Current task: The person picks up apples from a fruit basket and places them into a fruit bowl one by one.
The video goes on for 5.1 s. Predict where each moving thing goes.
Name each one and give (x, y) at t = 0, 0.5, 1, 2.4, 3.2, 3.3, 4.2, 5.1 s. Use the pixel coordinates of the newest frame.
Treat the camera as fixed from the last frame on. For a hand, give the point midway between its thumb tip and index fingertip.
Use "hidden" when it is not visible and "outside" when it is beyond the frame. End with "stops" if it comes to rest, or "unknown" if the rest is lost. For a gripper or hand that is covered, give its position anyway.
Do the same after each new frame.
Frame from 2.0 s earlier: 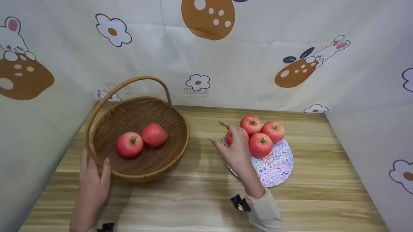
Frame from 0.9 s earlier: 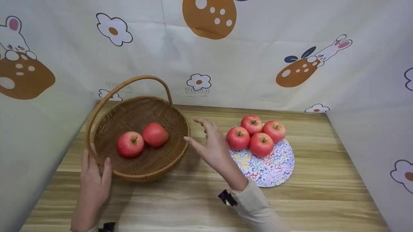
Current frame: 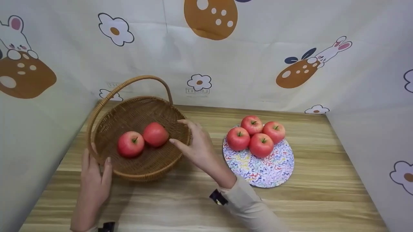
right hand: (172, 133) (167, 131) (162, 128) (158, 124) (159, 125) (158, 125) (154, 132) (154, 141)

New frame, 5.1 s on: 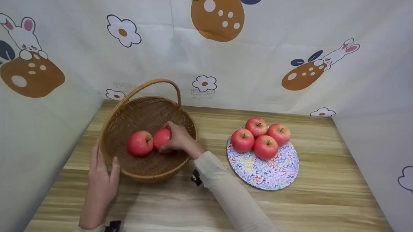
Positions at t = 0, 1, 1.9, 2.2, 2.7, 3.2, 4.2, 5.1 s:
red apple: (165, 139) (163, 131) (163, 130) (163, 130) (164, 132) (164, 134) (166, 136) (172, 137)
right hand: (159, 142) (158, 133) (157, 130) (155, 130) (157, 133) (158, 135) (157, 134) (164, 134)

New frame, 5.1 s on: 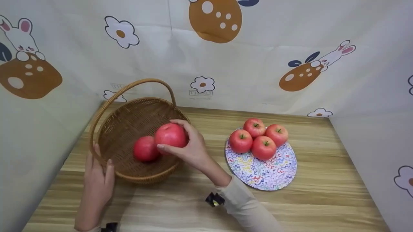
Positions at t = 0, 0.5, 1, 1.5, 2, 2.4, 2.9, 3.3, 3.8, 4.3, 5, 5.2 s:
red apple: (170, 138) (177, 139) (182, 141) (187, 143) (194, 144) (200, 145) (206, 145) (213, 146) (222, 147) (231, 147) (243, 145) (248, 147)
right hand: (162, 135) (169, 137) (174, 140) (180, 142) (186, 143) (193, 144) (201, 145) (207, 145) (217, 145) (226, 144) (239, 145) (244, 146)

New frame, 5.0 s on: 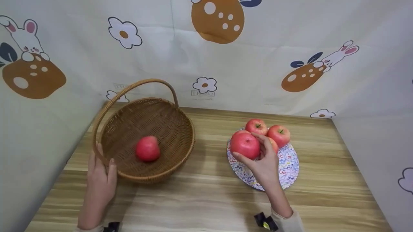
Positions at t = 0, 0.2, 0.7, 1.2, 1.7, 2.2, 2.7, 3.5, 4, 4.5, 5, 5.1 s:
red apple: (245, 146) (250, 147) (259, 148) (266, 147) (273, 145) (281, 144) (291, 145) (295, 150) (292, 154) (291, 157) stops
right hand: (241, 146) (246, 146) (256, 146) (262, 144) (269, 143) (278, 142) (290, 142) (294, 147) (292, 151) (288, 154) stops

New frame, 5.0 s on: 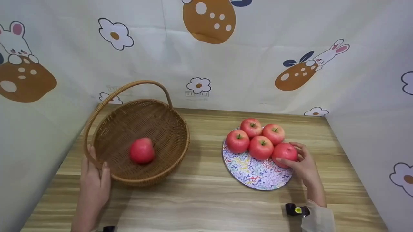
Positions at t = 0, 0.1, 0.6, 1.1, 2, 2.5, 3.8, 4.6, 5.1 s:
right hand: (282, 152) (282, 152) (285, 150) (290, 146) (284, 141) (277, 140) (254, 143) (235, 141) (220, 139)

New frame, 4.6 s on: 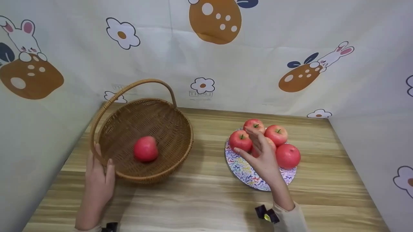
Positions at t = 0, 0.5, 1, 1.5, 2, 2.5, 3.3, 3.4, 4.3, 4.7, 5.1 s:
right hand: (238, 141) (223, 139) (209, 136) (196, 133) (180, 133) (168, 132) (156, 131) (155, 131) (146, 137) (142, 141) (138, 145)

